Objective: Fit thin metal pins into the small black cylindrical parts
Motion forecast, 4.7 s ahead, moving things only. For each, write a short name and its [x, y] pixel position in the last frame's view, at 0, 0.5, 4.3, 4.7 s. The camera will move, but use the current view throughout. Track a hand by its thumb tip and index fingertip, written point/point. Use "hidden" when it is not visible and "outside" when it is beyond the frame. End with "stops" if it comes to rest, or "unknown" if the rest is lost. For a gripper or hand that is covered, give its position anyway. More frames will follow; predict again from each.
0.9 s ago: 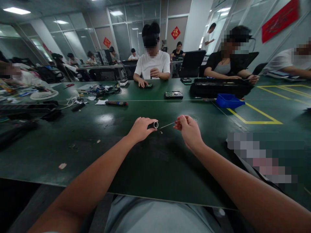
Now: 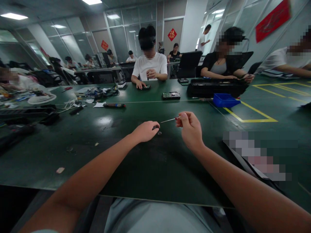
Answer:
black cylindrical part with silver rim: [156, 127] [154, 126] [35, 129] [89, 115]
thin red-handled screwdriver: [173, 119] [174, 120] [170, 124] [170, 124]
left hand: [159, 129]/[160, 128] [159, 129]/[158, 129] [42, 124]/[38, 121] [92, 110]/[92, 102]
right hand: [183, 113]/[179, 116] [182, 114]/[178, 116] [176, 116]/[173, 120] [176, 116]/[173, 120]

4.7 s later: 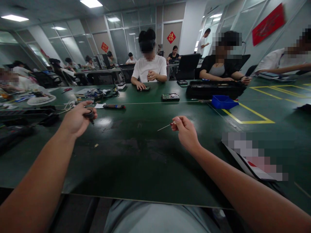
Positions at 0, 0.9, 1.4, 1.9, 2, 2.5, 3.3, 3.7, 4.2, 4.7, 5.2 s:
black cylindrical part with silver rim: [89, 116] [152, 133] stops
left hand: [93, 111]/[93, 103] [154, 136]/[159, 130] [155, 133]/[156, 125] [155, 135]/[157, 127] stops
right hand: [176, 117]/[173, 121] [174, 118]/[172, 123] [171, 120]/[169, 122] [167, 124]/[168, 126] [168, 125]/[166, 125] [171, 122]/[167, 121] [175, 117]/[172, 123] [174, 117]/[172, 121] [173, 118]/[171, 120] [167, 124]/[169, 127] [171, 121]/[167, 121]

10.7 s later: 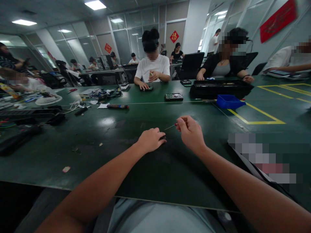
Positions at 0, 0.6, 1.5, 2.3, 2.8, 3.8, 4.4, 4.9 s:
black cylindrical part with silver rim: [162, 138] [131, 121] hidden hidden hidden [164, 134] [158, 131] [157, 130]
left hand: [166, 140]/[165, 135] [134, 115]/[138, 114] unknown

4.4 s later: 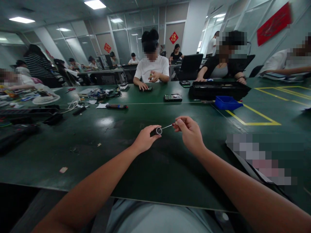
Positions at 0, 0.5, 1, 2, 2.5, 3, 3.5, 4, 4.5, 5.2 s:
right hand: [178, 119]/[176, 120] [173, 122]/[177, 128] [174, 125]/[172, 125] [179, 118]/[175, 121] [182, 116]/[179, 120] [173, 122]/[179, 130] [176, 123]/[172, 124] [176, 123]/[170, 124] [174, 123]/[169, 124] [175, 123]/[173, 120]

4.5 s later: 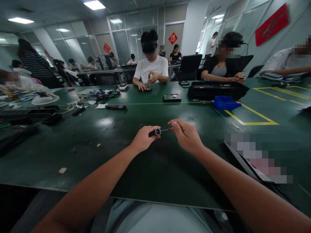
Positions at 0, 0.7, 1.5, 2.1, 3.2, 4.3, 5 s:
right hand: [173, 123]/[168, 124] [173, 123]/[171, 120] [179, 117]/[176, 121] [176, 119]/[173, 123] [172, 124]/[169, 124] [174, 120]/[172, 124] [173, 123]/[170, 124]

